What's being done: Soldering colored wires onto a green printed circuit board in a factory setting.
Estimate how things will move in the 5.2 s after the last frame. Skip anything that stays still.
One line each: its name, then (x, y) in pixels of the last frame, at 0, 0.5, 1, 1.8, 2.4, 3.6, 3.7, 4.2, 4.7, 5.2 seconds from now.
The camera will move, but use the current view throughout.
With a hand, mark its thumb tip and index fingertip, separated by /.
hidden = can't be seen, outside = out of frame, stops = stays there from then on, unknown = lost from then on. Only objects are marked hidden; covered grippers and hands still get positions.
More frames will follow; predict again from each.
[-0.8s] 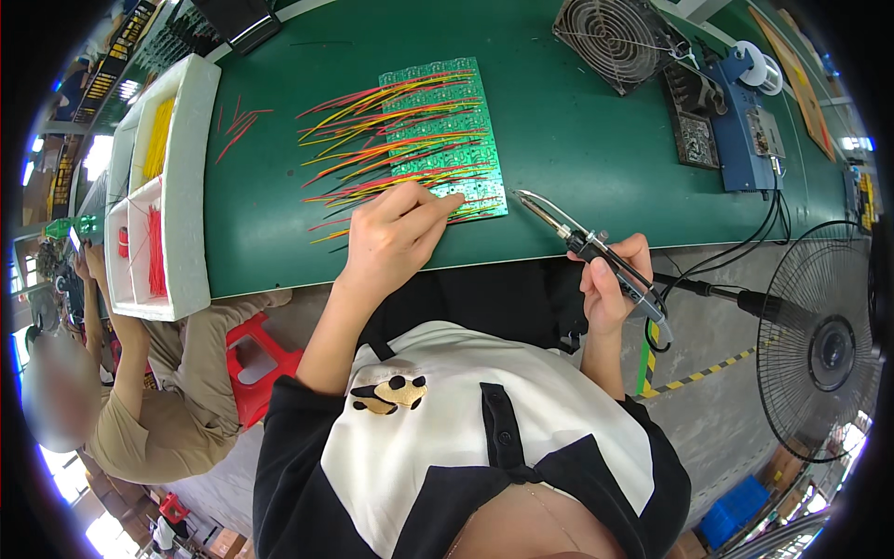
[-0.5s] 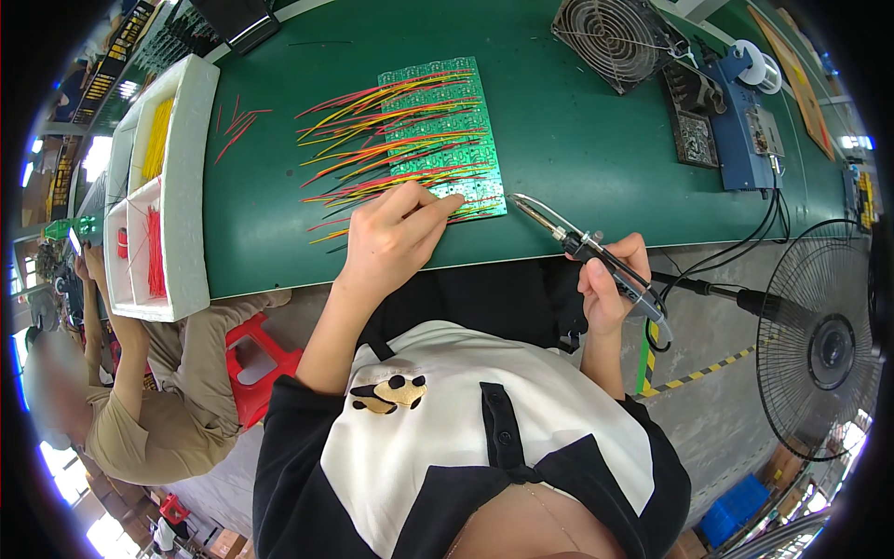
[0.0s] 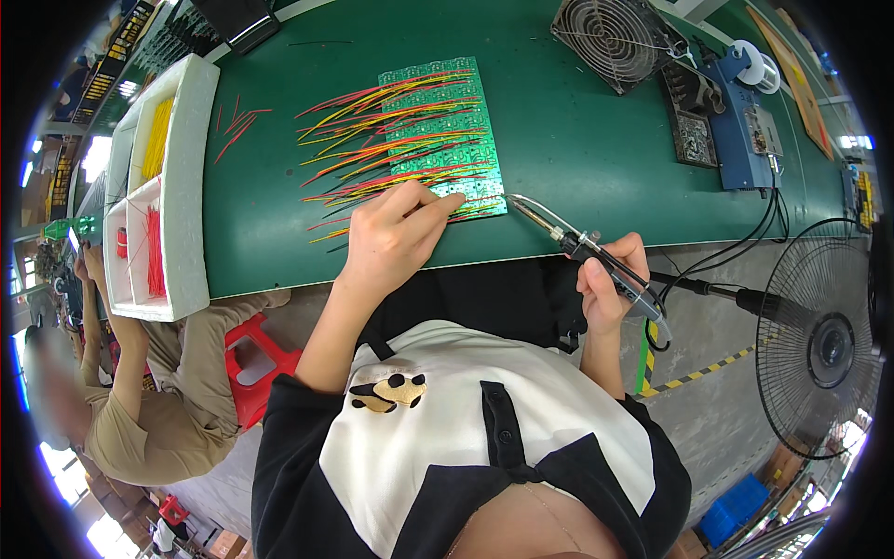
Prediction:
soldering iron with solder feed tube: (585, 249) (581, 249) (583, 249) (600, 243) (597, 240) (594, 246) (594, 246) (595, 236) (597, 226) (577, 215)
left hand: (441, 212)/(457, 201) (441, 212)/(457, 202) (443, 212)/(458, 201) (443, 213)/(460, 200) (444, 211)/(459, 200) (443, 212)/(463, 195) (443, 214)/(461, 195) (442, 213)/(462, 196) (443, 215)/(456, 199) (441, 204)/(455, 183)
right hand: (589, 262)/(606, 258) (586, 261)/(603, 257) (586, 261)/(602, 258) (609, 256)/(620, 250) (608, 251)/(620, 249) stops

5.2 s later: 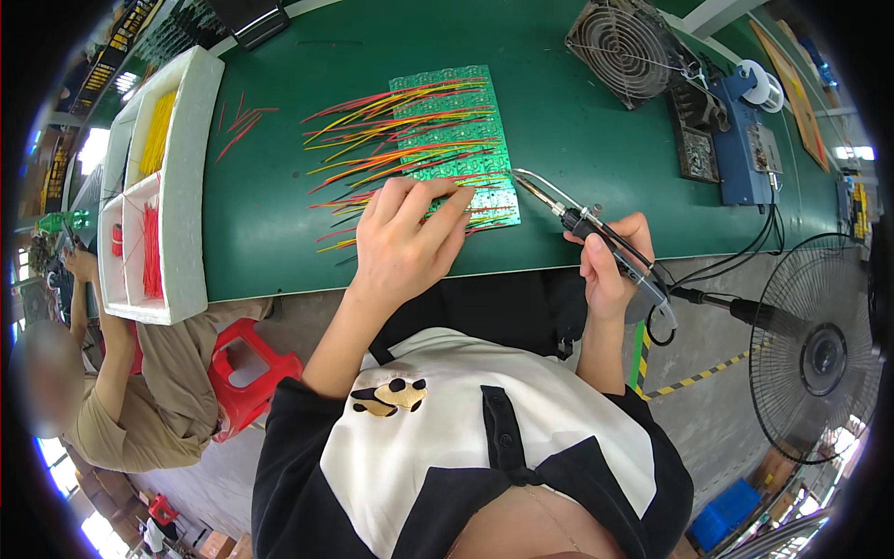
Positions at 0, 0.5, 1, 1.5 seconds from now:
soldering iron with solder feed tube: (585, 228) (582, 231) (567, 249) (577, 244)
right hand: (592, 233)/(607, 238) (588, 237)/(605, 241) (564, 258)/(584, 258) (568, 259)/(594, 255)

